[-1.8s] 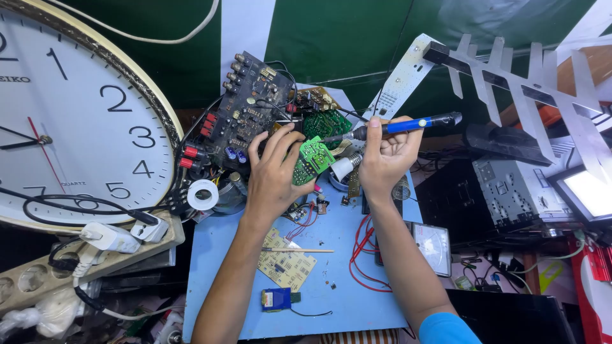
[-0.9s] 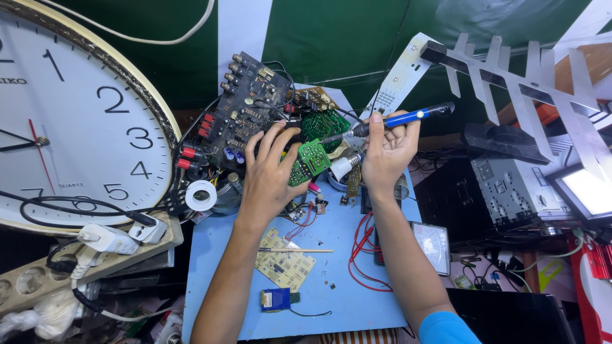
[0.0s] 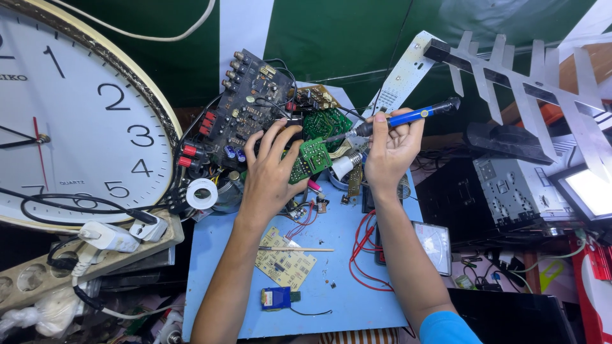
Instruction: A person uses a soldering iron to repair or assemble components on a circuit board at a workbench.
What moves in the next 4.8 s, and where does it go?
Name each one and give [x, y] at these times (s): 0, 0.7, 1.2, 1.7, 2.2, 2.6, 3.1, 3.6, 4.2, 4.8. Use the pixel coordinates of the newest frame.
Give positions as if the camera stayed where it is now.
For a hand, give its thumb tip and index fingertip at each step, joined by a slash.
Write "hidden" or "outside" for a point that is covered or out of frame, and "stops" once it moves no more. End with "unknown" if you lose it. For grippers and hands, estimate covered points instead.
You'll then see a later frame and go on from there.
right hand: [380, 113]/[391, 113] [382, 115]/[390, 114] [381, 114]/[388, 113] [381, 112]/[389, 112] [382, 111]/[388, 109] [371, 115]/[379, 109] [373, 116]/[385, 92] [373, 115]/[387, 93] [374, 115]/[384, 98] [370, 117]/[379, 114]

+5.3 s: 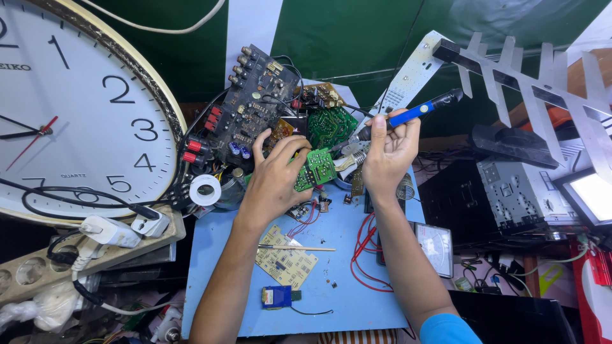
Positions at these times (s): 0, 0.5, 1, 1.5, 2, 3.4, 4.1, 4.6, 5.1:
blue soldering iron: [398, 119] [412, 119] [490, 126] [475, 125] [470, 123] [468, 122] [468, 122] [464, 118] [455, 116]
green circuit board with ribbon cable: [309, 171] [311, 171] [299, 176] [312, 203] [322, 205] [330, 208] [331, 205] [333, 155] [334, 180]
left hand: [307, 186]/[307, 154] [312, 188]/[310, 151] [307, 197]/[297, 155] [318, 223]/[260, 145] [331, 227]/[274, 146] [341, 239]/[320, 162] [342, 234]/[317, 154] [329, 177]/[320, 120] [325, 194]/[332, 160]
right hand: [381, 116]/[388, 114] [394, 118]/[400, 107] [482, 117]/[496, 111] [461, 111]/[483, 102] [458, 111]/[477, 103] [453, 110]/[474, 103] [451, 110]/[472, 103] [443, 109]/[457, 109] [431, 106]/[447, 103]

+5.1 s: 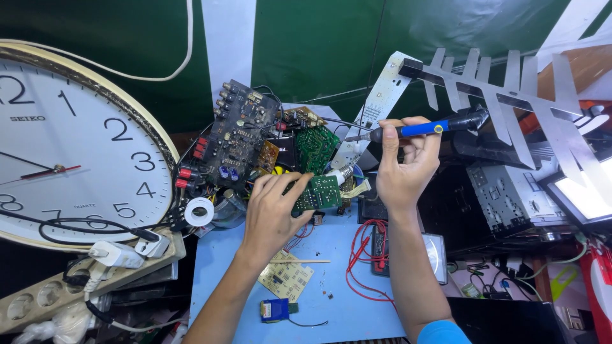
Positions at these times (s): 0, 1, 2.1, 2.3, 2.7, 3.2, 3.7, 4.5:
blue soldering iron: [411, 131] [348, 179] [369, 151] [368, 150] [371, 148] stops
green circuit board with ribbon cable: [313, 195] [302, 213] [313, 243] [310, 241] [304, 239] stops
left hand: [308, 208]/[310, 177] [308, 232]/[298, 182] [317, 258]/[320, 229] [314, 256]/[317, 226] [297, 221]/[313, 211] [303, 224]/[321, 212] [309, 228]/[330, 224] [324, 235]/[330, 233]
right hand: [388, 123]/[403, 120] [326, 177]/[327, 175] [350, 154]/[350, 147] [349, 152]/[351, 145] [351, 151]/[353, 143] stops

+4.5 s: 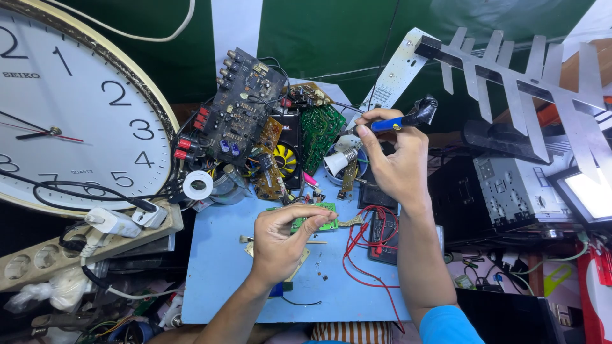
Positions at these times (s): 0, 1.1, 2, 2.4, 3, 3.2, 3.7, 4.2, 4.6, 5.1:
blue soldering iron: [382, 126] [379, 126] [378, 126] [376, 128] [381, 127] [381, 126] [351, 150] [338, 167] [324, 159] [326, 163]
left hand: [325, 215]/[331, 214] [286, 192]/[297, 226] [253, 203]/[316, 176] [315, 235]/[322, 190] [296, 228]/[312, 200] [297, 228]/[312, 200] [305, 240]/[310, 203] [278, 202]/[280, 205] [278, 212]/[276, 204] [297, 236]/[280, 208]
right hand: [362, 126]/[363, 118] [359, 126]/[360, 119] [358, 126]/[361, 118] [354, 128]/[357, 120] [356, 128]/[361, 117] [359, 128]/[364, 116] [336, 157]/[343, 149] [327, 171]/[331, 170] [316, 165]/[317, 161] [319, 169]/[321, 164]

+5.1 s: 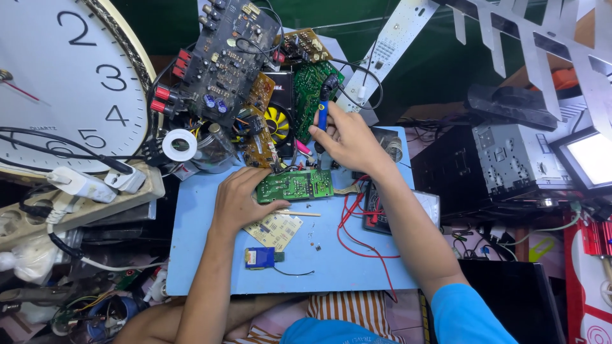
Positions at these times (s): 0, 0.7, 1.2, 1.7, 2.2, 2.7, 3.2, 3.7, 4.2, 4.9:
blue soldering iron: [322, 122] [318, 124] [322, 122] [328, 117] [325, 110] [329, 91] [320, 101] [321, 105] [327, 104] [318, 110]
green circuit board with ribbon cable: [295, 185] [294, 187] [295, 185] [295, 185] [292, 189] [285, 170] [288, 176] [292, 177] [286, 175] [292, 177]
left hand: [289, 203]/[271, 174] [288, 206]/[270, 174] [288, 204]/[268, 176] [289, 203]/[266, 175] [287, 204]/[270, 178] [281, 187]/[256, 161] [289, 193]/[261, 172] [288, 190]/[266, 168] [284, 189]/[263, 166] [287, 193]/[265, 170]
right hand: [314, 129]/[316, 124] [311, 133]/[315, 128] [315, 131]/[317, 126] [320, 125]/[320, 119] [314, 115]/[316, 108] [316, 94]/[317, 94] [306, 103]/[312, 107] [308, 109]/[313, 110] [314, 107]/[318, 112] [306, 116]/[311, 120]

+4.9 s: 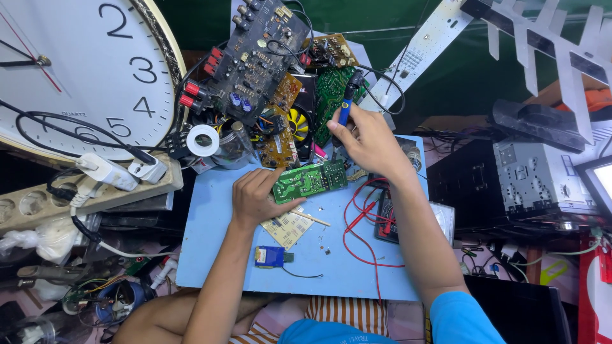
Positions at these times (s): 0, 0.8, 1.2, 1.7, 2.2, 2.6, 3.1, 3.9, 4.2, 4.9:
left hand: [303, 196]/[284, 171] [303, 197]/[283, 173] [304, 197]/[283, 173] [305, 197]/[283, 174] [305, 198]/[282, 174] [305, 201]/[280, 167] [307, 204]/[285, 161] [309, 212]/[291, 155] [252, 173]/[274, 159] [248, 168]/[274, 160]

